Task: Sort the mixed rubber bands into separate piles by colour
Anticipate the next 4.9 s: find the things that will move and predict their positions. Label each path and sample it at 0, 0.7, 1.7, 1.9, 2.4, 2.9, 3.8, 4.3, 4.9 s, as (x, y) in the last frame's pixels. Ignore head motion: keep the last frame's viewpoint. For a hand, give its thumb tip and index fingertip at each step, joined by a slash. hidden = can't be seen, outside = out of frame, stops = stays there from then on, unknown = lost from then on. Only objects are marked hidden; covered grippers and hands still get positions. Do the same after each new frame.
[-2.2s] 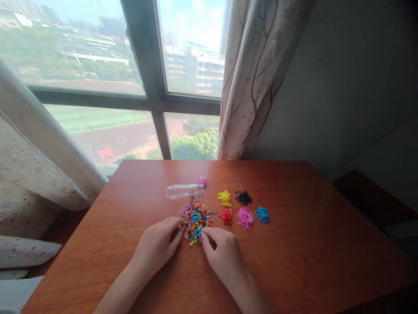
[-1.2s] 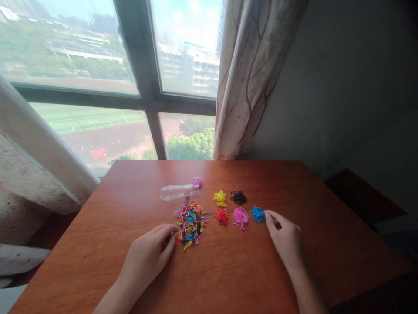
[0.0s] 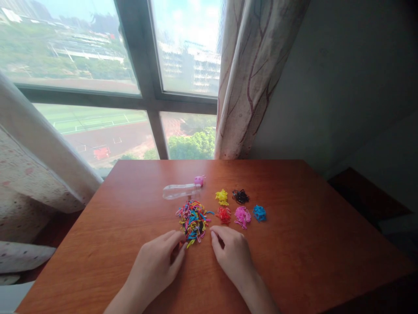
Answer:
yellow rubber band: (189, 244) (191, 234) (210, 202) (220, 192) hidden hidden hidden hidden hidden
left hand: (182, 245)/(184, 248) (185, 238)/(188, 239) (206, 201)/(207, 204) (218, 193)/(217, 195) (212, 196)/(212, 198) (183, 223)/(186, 223) (178, 232)/(182, 235) stops
right hand: (217, 233)/(209, 234) (214, 238)/(204, 234) (214, 238)/(205, 235) (214, 238)/(205, 234) (215, 236)/(206, 232) (217, 230)/(215, 217) (216, 227)/(214, 220) (213, 224)/(210, 226) (215, 214)/(215, 217)

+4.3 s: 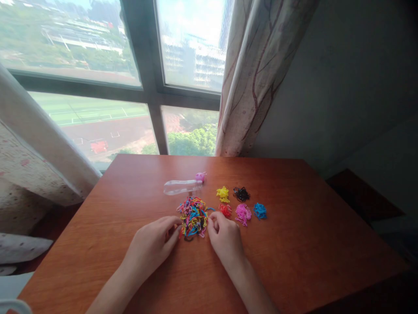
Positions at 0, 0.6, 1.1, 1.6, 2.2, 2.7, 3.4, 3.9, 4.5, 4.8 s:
blue rubber band: (212, 208) (213, 208) (259, 205) (265, 211) hidden hidden hidden hidden hidden hidden
black rubber band: (188, 238) (188, 238) (188, 238) (188, 238) (188, 238) (188, 238) (188, 236) (190, 233) (188, 234) (200, 223)
left hand: (179, 229)/(182, 231) (177, 229)/(182, 231) (177, 229)/(181, 231) (179, 229)/(181, 232) (177, 231)/(181, 232) (180, 236)/(188, 234) (183, 238)/(190, 242) (186, 235)/(192, 235) (182, 237)/(187, 241) (194, 229)/(199, 231)
right hand: (213, 220)/(210, 222) (216, 211)/(215, 214) (256, 206)/(254, 209) (269, 212)/(267, 216) (272, 210)/(268, 212) (221, 223)/(216, 228) (212, 231)/(208, 237) stops

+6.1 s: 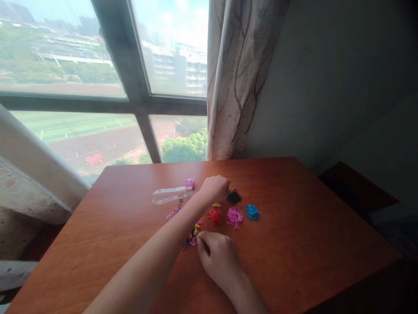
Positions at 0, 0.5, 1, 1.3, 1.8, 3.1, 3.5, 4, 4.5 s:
blue rubber band: hidden hidden hidden hidden (191, 238) (239, 215) (257, 210) hidden hidden
right hand: (203, 241)/(199, 246) (203, 242)/(199, 247) (202, 242)/(196, 245) (198, 247)/(194, 247) (194, 244)/(192, 245) (240, 219)/(238, 220) (260, 211)/(260, 212) (248, 213)/(246, 214) (204, 240)/(198, 241)

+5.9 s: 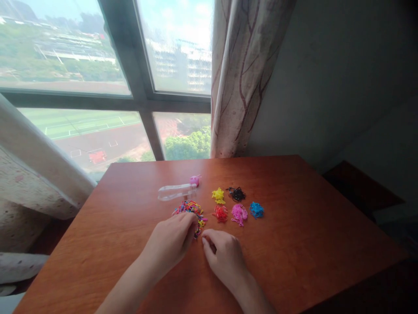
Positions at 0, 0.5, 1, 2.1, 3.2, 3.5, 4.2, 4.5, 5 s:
red rubber band: (197, 222) (222, 210) (222, 210) hidden hidden hidden hidden hidden hidden
blue rubber band: hidden hidden hidden (190, 240) (190, 242) (190, 242) (261, 217) (261, 216) hidden
left hand: (193, 227)/(193, 231) (215, 217)/(216, 220) (214, 215)/(216, 217) (176, 244)/(176, 248) (177, 242)/(175, 249) (176, 243)/(174, 249) (178, 243)/(178, 249) (177, 243)/(176, 250) (175, 241)/(177, 244)
right hand: (208, 240)/(203, 244) (210, 241)/(208, 247) (209, 241)/(206, 246) (195, 248)/(194, 251) (197, 244)/(195, 250) (197, 245)/(195, 250) (265, 221)/(265, 225) (265, 221)/(264, 222) (234, 227)/(230, 227)

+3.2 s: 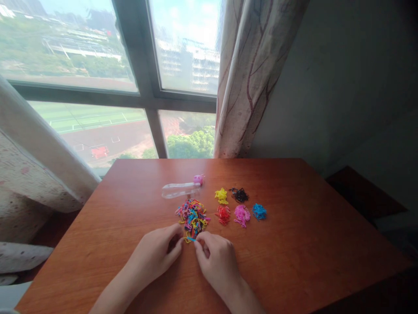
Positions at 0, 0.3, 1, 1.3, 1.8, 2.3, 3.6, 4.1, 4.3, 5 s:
blue rubber band: (192, 240) (192, 240) (263, 218) (264, 218) hidden hidden hidden hidden hidden hidden
yellow rubber band: (187, 240) (187, 240) (187, 240) (187, 240) (187, 240) (187, 240) (225, 194) hidden hidden hidden
left hand: (179, 240)/(178, 246) (179, 240)/(177, 247) (180, 240)/(180, 247) (179, 241)/(178, 247) (178, 238)/(179, 242) (177, 240)/(181, 244) (223, 198)/(220, 197) (204, 209)/(204, 212) (192, 222)/(194, 224) (185, 238)/(190, 240)
right hand: (200, 243)/(198, 249) (200, 243)/(198, 248) (268, 223)/(267, 227) (267, 223)/(266, 224) (237, 227)/(233, 227) (209, 246)/(206, 250) (207, 246)/(202, 250) (208, 246)/(203, 250) (207, 246)/(203, 251) (202, 237)/(201, 240)

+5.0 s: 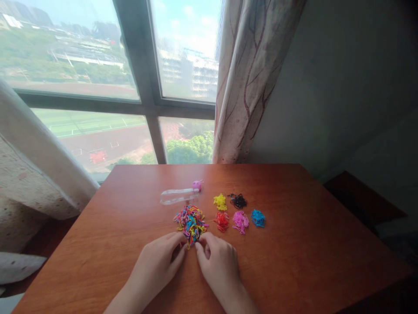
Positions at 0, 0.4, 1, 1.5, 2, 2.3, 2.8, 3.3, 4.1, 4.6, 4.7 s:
black rubber band: (197, 242) (198, 243) (199, 244) (242, 203) (242, 200) hidden hidden hidden hidden hidden hidden
yellow rubber band: hidden hidden hidden hidden hidden hidden hidden (189, 243) (185, 241) (213, 200) (220, 200)
left hand: (184, 246)/(189, 248) (185, 246)/(187, 251) (185, 246)/(187, 251) (184, 247)/(188, 250) (184, 247)/(187, 251) (184, 247)/(187, 252) (181, 246)/(187, 248) (186, 250)/(185, 250) (175, 245)/(179, 248) (208, 205)/(210, 208) (214, 203)/(215, 207)
right hand: (201, 245)/(200, 247) (203, 246)/(200, 250) (202, 246)/(199, 251) (244, 204)/(242, 208) (245, 202)/(243, 202) (237, 214)/(234, 216) (211, 247)/(206, 253) stops

